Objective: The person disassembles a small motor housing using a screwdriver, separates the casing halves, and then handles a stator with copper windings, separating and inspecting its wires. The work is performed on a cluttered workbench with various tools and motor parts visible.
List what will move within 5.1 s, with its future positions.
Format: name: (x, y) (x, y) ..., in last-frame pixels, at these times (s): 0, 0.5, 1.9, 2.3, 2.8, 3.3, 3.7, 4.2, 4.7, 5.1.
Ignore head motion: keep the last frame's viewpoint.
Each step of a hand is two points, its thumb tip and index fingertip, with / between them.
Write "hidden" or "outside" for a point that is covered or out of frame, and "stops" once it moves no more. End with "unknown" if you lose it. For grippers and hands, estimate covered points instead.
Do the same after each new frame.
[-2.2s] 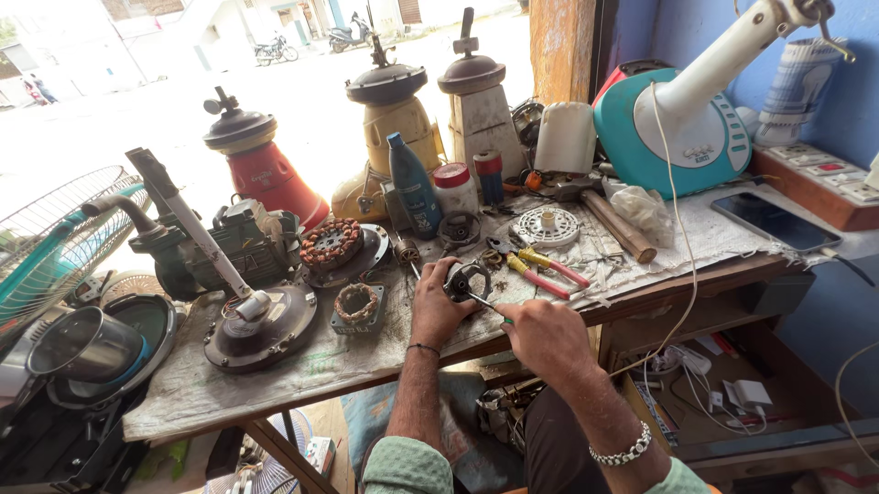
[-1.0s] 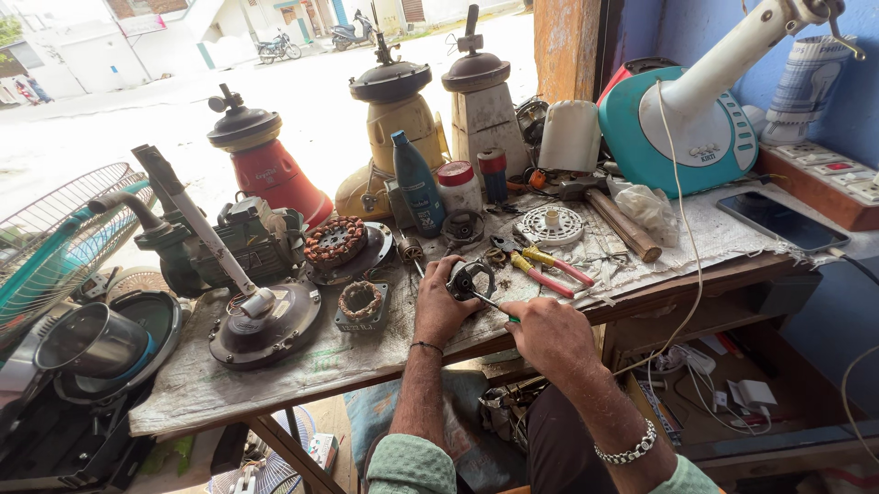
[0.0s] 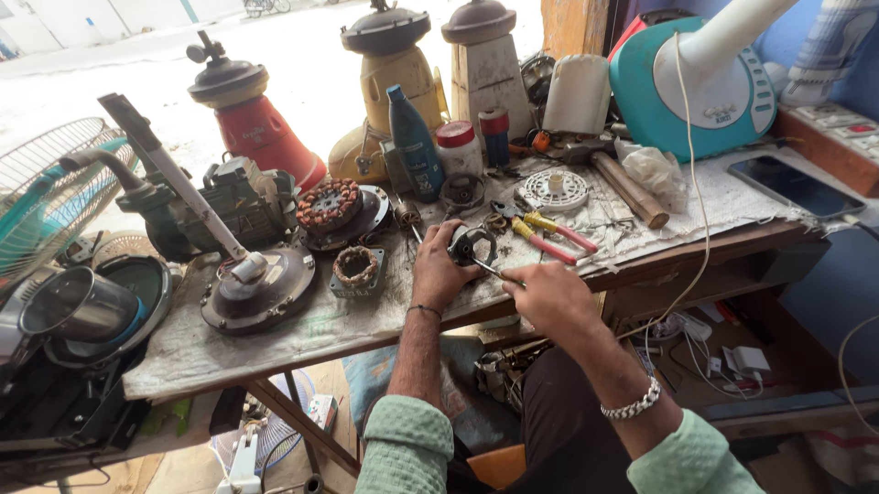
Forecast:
green-handled screwdriver: (516, 283) (529, 268) (516, 277) (516, 278) (516, 277) (520, 280) (516, 277) (516, 276) (504, 262) (515, 277)
small grey metal motor housing with black gearbox: (472, 247) (468, 255) (479, 271) (479, 272) (482, 271) (483, 271) (481, 269) stops
left hand: (487, 272)/(465, 222) (496, 273)/(468, 237) (491, 261)/(472, 254) (493, 261)/(472, 254) (495, 260)/(474, 252) (496, 263)/(473, 252) (496, 261)/(472, 252) (497, 259)/(473, 251) (492, 252)/(470, 251) (491, 251)/(470, 251)
right hand: (507, 288)/(507, 278) (535, 281)/(541, 255) (532, 298)/(528, 281) (532, 299)/(526, 282) (535, 298)/(527, 276) (540, 301)/(533, 280) (534, 300)/(525, 277) (534, 298)/(526, 275) (520, 277)/(512, 259) (516, 295)/(547, 296)

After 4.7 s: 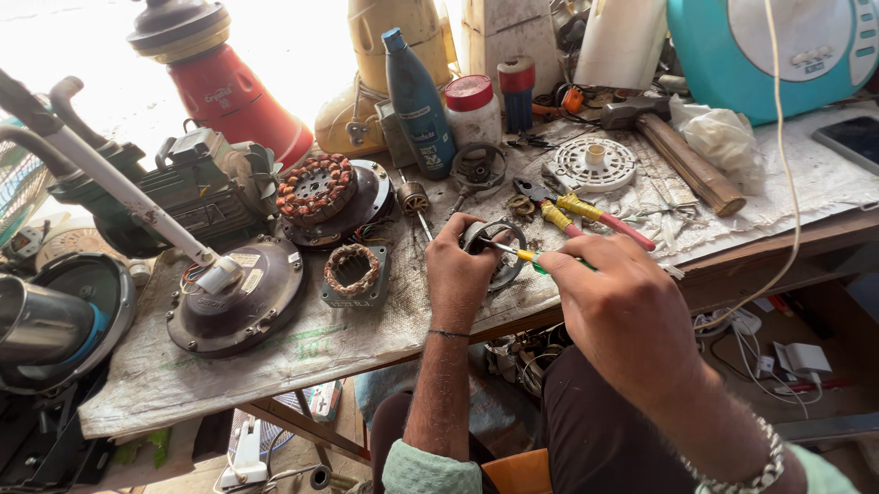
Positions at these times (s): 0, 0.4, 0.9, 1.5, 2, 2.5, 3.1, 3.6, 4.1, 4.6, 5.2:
right hand: (556, 278)/(547, 258) (544, 292)/(581, 293) (538, 270)/(568, 256) (538, 282)/(565, 248) (536, 272)/(541, 254) (538, 289)/(551, 274) (547, 284)/(531, 259) (558, 284)/(541, 255) (556, 285)/(555, 275) (544, 295)/(556, 274) (553, 281)/(546, 263)

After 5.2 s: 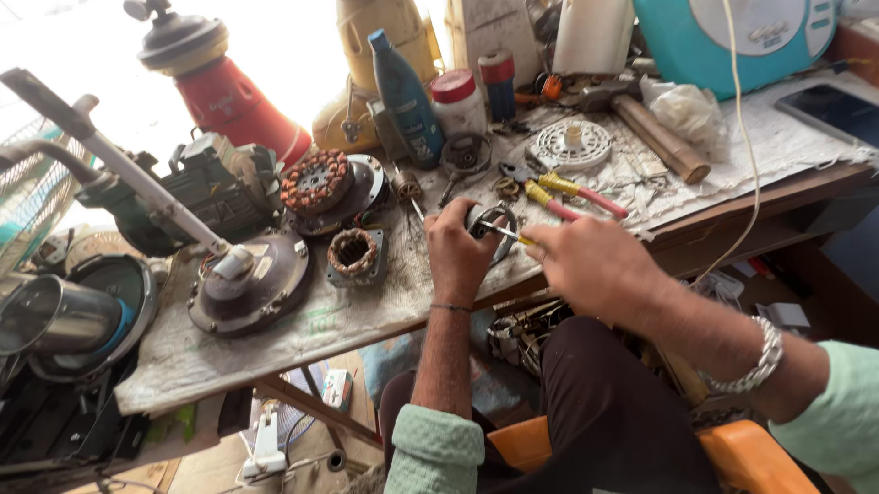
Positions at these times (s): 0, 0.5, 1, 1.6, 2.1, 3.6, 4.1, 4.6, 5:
green-handled screwdriver: (532, 244) (538, 270) (539, 274) (539, 269) (525, 259) (515, 259) (519, 259) (541, 270) (562, 239)
left hand: (504, 220)/(480, 211) (496, 249)/(477, 207) (495, 250)/(474, 211) (482, 248)/(473, 208) (480, 245)/(473, 206) stops
right hand: (541, 257)/(535, 241) (538, 286)/(530, 258) (544, 293)/(529, 260) (547, 290)/(529, 265) (536, 275)/(524, 250) (540, 286)/(540, 271) (547, 282)/(532, 261) (527, 275)/(519, 256) (563, 259)/(555, 235)

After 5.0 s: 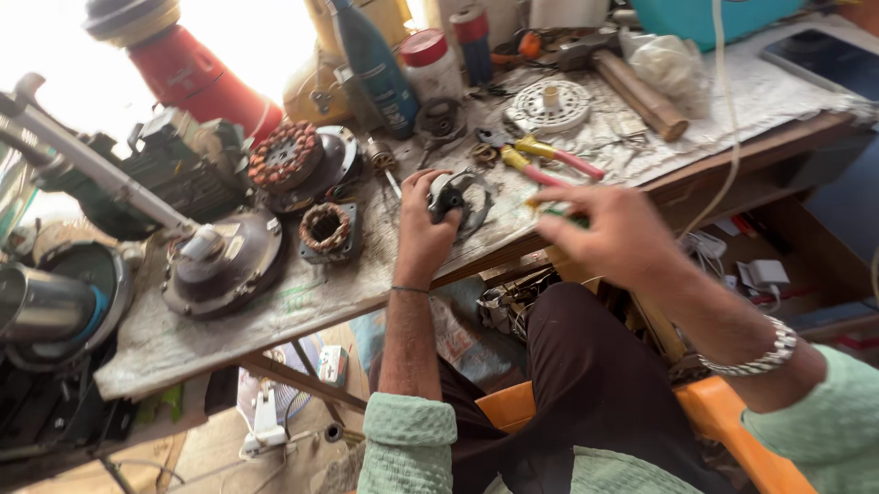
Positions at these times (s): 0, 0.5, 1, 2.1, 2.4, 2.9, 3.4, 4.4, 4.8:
green-handled screwdriver: (541, 206) (518, 146) (527, 141) (491, 176) (484, 183) (483, 192) (482, 193) (481, 197) (494, 189)
small grey metal motor housing with black gearbox: (457, 200) (444, 188) (448, 192) (462, 203) stops
left hand: (457, 213)/(450, 175) (442, 198)/(440, 175) (408, 178)/(443, 187) (425, 185)/(439, 215) (426, 187)/(440, 216) (432, 185)/(441, 216) (436, 181)/(441, 219) (426, 185)/(441, 216) (427, 185)/(439, 219)
right hand: (543, 226)/(536, 202) (523, 160)/(511, 123) (525, 159)/(540, 137) (494, 175)/(526, 100) (475, 195)/(472, 169) (485, 200)/(474, 186) (484, 202)/(474, 185) (477, 206)/(470, 191) (477, 197)/(484, 183)

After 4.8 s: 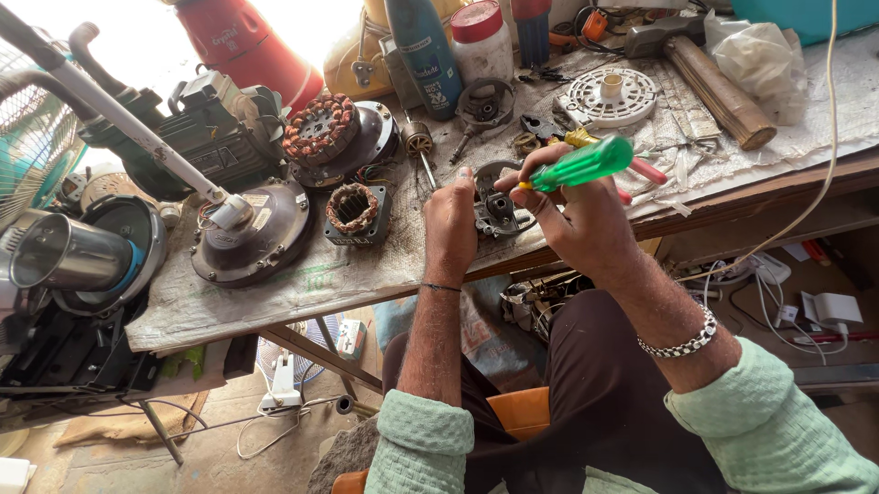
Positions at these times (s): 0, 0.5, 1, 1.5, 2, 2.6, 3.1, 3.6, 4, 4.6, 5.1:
green-handled screwdriver: (536, 184) (526, 195) (543, 178) (607, 137) (544, 185) (564, 196) (550, 209) (547, 201) (567, 205) (561, 203) (557, 200)
small grey metal motor housing with black gearbox: (500, 199) (498, 203) (508, 192) (511, 173) (499, 169) (506, 169) (512, 169) (522, 165) (532, 165) (511, 165) (501, 166)
left hand: (463, 172)/(473, 208) (467, 175)/(476, 207) (476, 177)/(482, 172) (497, 203)/(491, 185) (504, 204)/(496, 200) (503, 204)/(494, 202) (507, 204)/(485, 185) (511, 203)/(501, 185) (514, 205)/(505, 188) (504, 198)/(483, 182) (494, 189)/(486, 177)
right hand: (516, 191)/(525, 177) (507, 200)/(519, 187) (520, 184)/(533, 171) (580, 137)/(609, 121) (526, 199)/(538, 176) (546, 206)/(552, 190) (536, 216)/(540, 200) (534, 205)/(535, 192) (551, 204)/(555, 195) (548, 202)/(553, 195) (543, 204)/(547, 194)

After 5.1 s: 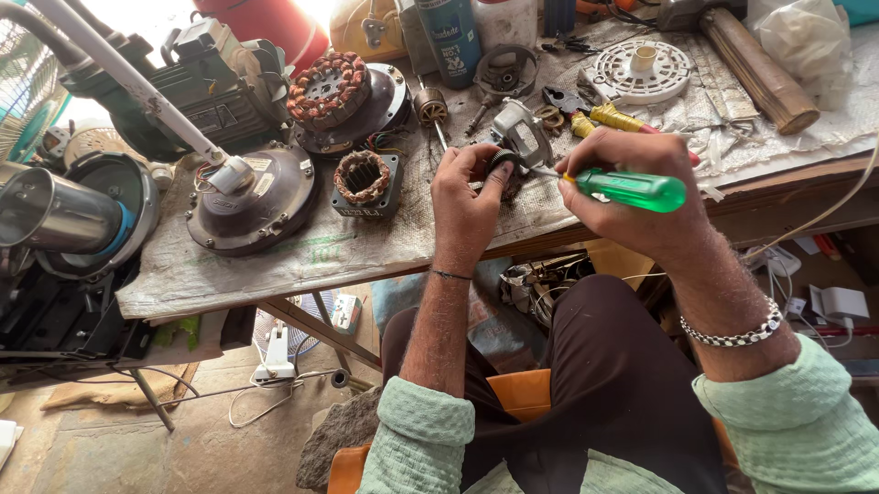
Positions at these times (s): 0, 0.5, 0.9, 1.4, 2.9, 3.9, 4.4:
green-handled screwdriver: (577, 180) (577, 170) (586, 165) (576, 170) (567, 188) (558, 201) (538, 196)
small grey metal motor housing with black gearbox: (516, 141) (519, 142) (521, 140) (519, 137) (503, 142) (502, 146) (500, 148)
left hand: (507, 166)/(500, 153) (508, 168)/(504, 154) (512, 176)/(510, 165) (512, 177)/(509, 170) (477, 151)/(481, 147) (473, 152)/(479, 149) (462, 153)/(472, 147)
right hand: (562, 183)/(567, 172) (556, 167)/(568, 159) (564, 158)/(582, 153) (560, 168)/(574, 163) (553, 195)/(562, 187) (545, 206)/(553, 199) (530, 208)/(534, 196)

